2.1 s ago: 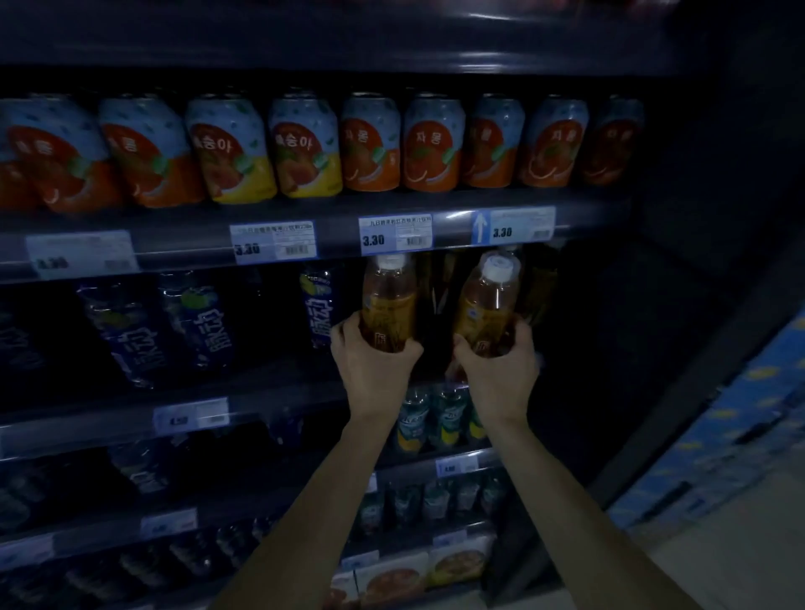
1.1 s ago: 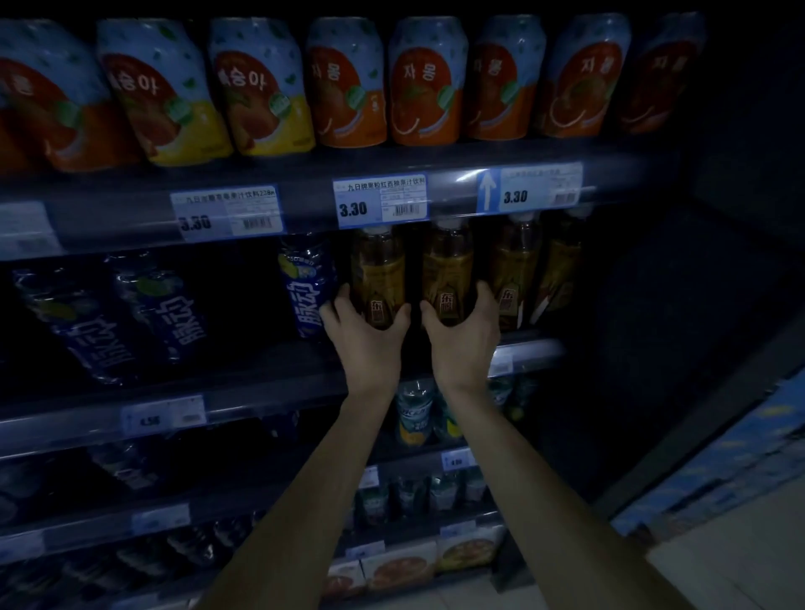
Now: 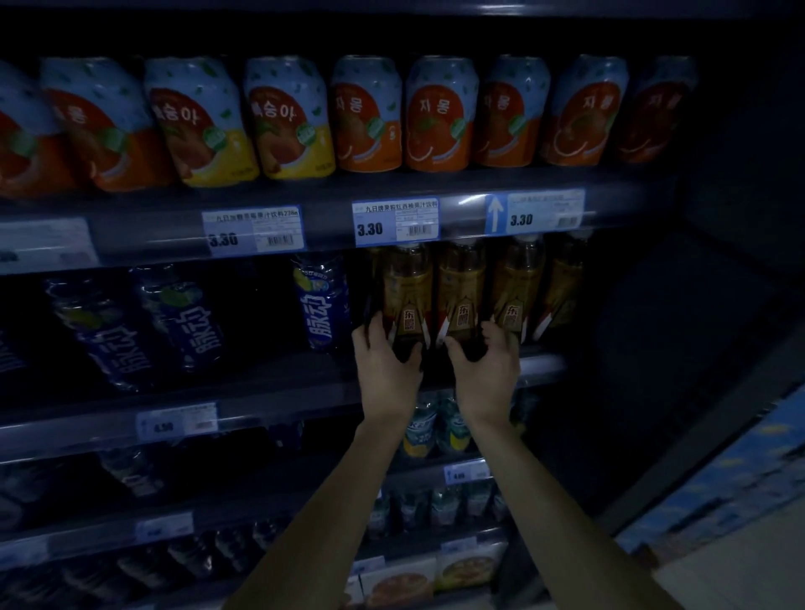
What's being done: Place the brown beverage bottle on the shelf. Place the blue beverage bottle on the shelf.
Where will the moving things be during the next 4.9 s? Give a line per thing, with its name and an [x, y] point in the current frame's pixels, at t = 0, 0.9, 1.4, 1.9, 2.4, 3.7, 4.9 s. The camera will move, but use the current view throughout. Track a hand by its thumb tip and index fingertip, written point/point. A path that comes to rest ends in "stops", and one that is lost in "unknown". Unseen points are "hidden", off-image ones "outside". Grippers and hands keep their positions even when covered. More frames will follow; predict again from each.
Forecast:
blue drink bottle with yellow fruit label: [103, 331] [103, 331] [103, 331] [103, 331] [115, 324] [119, 325] [153, 316]
blue drink bottle with lime label: [180, 318] [180, 318] [180, 318] [180, 318] [181, 314] [181, 313] [177, 338]
left hand: [418, 344]/[382, 312] [394, 341]/[370, 317] [249, 357]/[222, 337] [133, 370]/[90, 355] [135, 353]/[79, 339] [82, 359]/[42, 338] [68, 419]/[30, 390]
right hand: [450, 335]/[480, 321] [438, 328]/[453, 324] [309, 338]/[334, 319] [187, 353]/[223, 324] [163, 333]/[225, 300] [152, 336]/[203, 317] [157, 359]/[198, 346]

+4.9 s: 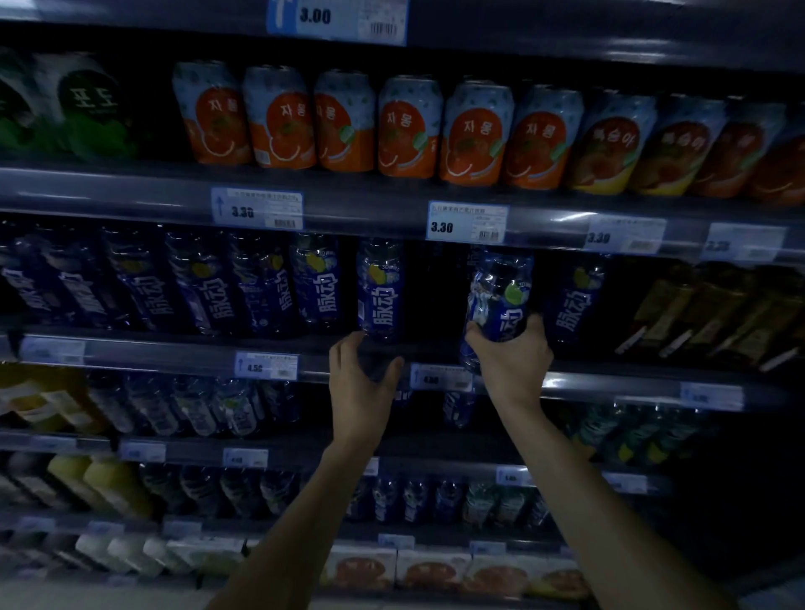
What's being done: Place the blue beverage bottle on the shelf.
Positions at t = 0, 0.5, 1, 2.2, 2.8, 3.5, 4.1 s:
blue drink bottle with lime label: [497, 308] [491, 342] [462, 383] [423, 437] [409, 408] [392, 396] [387, 399]
left hand: [397, 356]/[365, 328] [393, 370]/[365, 337] [392, 381]/[364, 340] [376, 464]/[367, 446] [372, 461]/[366, 447] [369, 463]/[364, 449] [358, 470]/[355, 445]
right hand: [470, 322]/[504, 317] [460, 371]/[492, 366] [433, 415]/[465, 406] [400, 462]/[421, 455] [390, 423]/[415, 421] [373, 416]/[401, 402] [369, 417]/[397, 405]

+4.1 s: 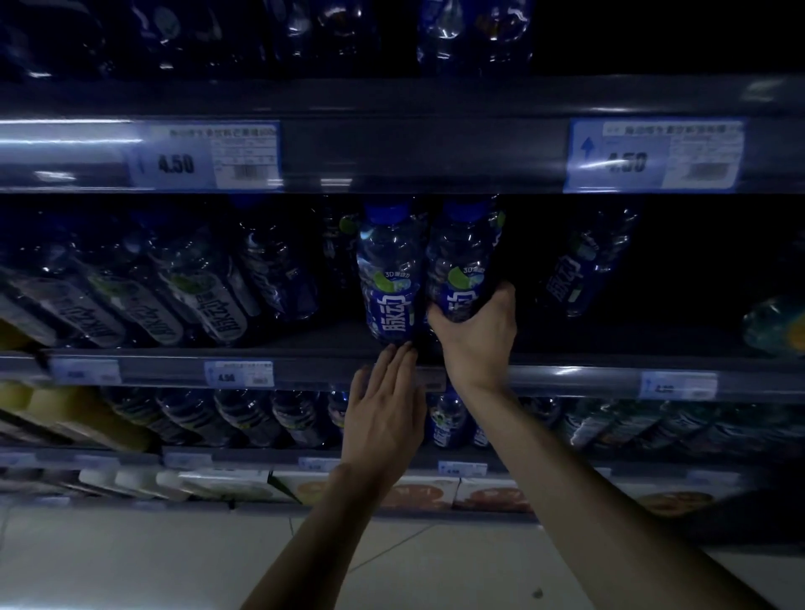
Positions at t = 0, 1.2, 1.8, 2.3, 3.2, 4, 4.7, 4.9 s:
blue drink bottle with lime label: [460, 269] [446, 281] stops
blue drink bottle with lime label: [591, 260] [588, 263] [587, 256] [546, 271] [515, 272] [512, 291] stops
left hand: [416, 386]/[407, 350] [503, 390]/[487, 345] [512, 376]/[490, 347] [467, 395]/[438, 360] [421, 394]/[384, 357] [299, 381]/[276, 342] [286, 385]/[270, 345] [285, 386]/[265, 343]
right hand: [429, 303]/[476, 282] [551, 301]/[599, 283] [561, 285]/[604, 264] [521, 313]/[556, 286] [484, 310]/[525, 283] [275, 314]/[309, 283] [267, 292]/[307, 271] [254, 298]/[313, 266]

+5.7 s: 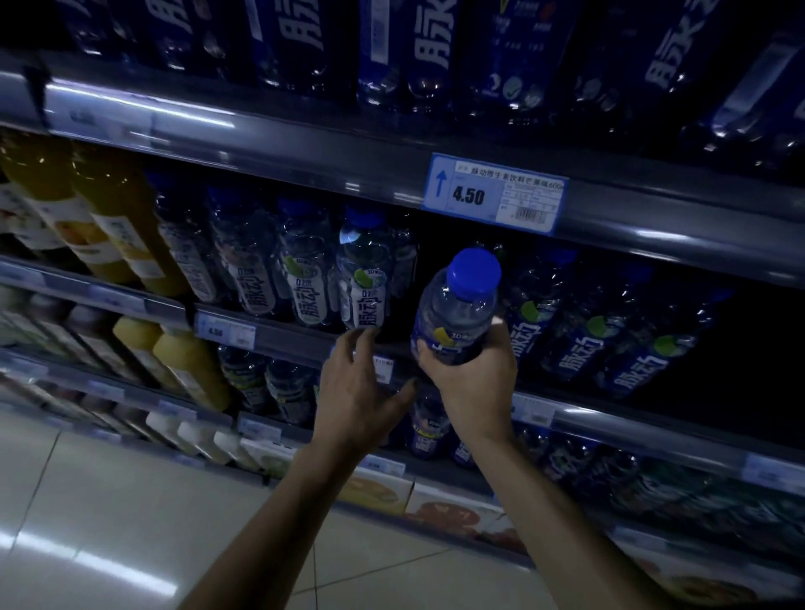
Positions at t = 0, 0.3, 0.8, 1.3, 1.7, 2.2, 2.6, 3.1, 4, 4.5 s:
blue drink bottle with yellow fruit label: [454, 312] [458, 351] outside outside outside outside outside outside outside outside
left hand: [415, 379]/[377, 326] [399, 369]/[356, 310] [574, 309]/[557, 161] [759, 274]/[749, 136] [782, 265]/[735, 136] [799, 258]/[733, 130] [790, 261]/[726, 141] [776, 267]/[719, 150] outside/[746, 153] outside
right hand: [420, 343]/[456, 318] [414, 391]/[461, 350] [701, 297]/outside outside outside outside outside outside outside outside

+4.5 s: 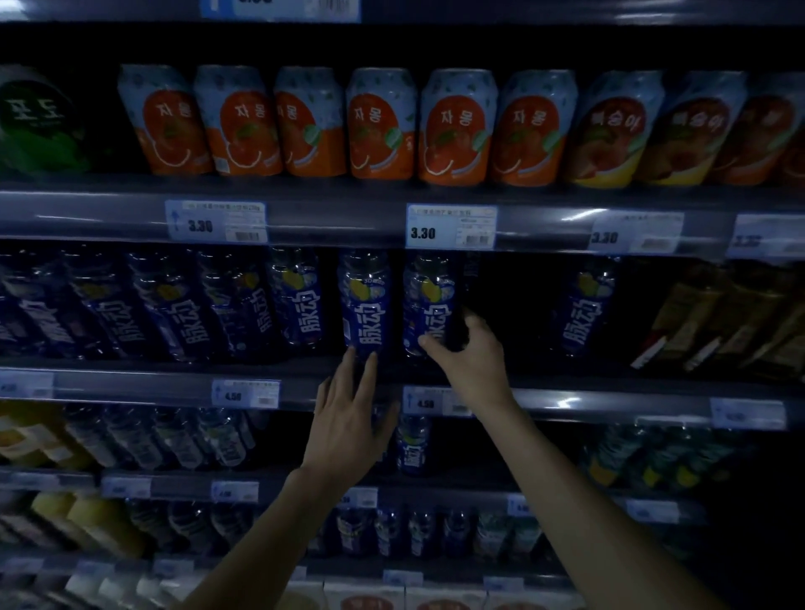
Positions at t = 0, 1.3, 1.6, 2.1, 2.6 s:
blue drink bottle with yellow fruit label: [585, 307] [587, 306] [584, 305] [527, 306] [488, 309]
left hand: [396, 403]/[370, 352] [421, 407]/[399, 373] [422, 409]/[399, 375] [423, 405]/[401, 370] [423, 404]/[400, 369]
right hand: [420, 334]/[445, 310] [549, 321]/[606, 306] [555, 326]/[595, 315] [502, 331]/[538, 326] [466, 340]/[497, 332]

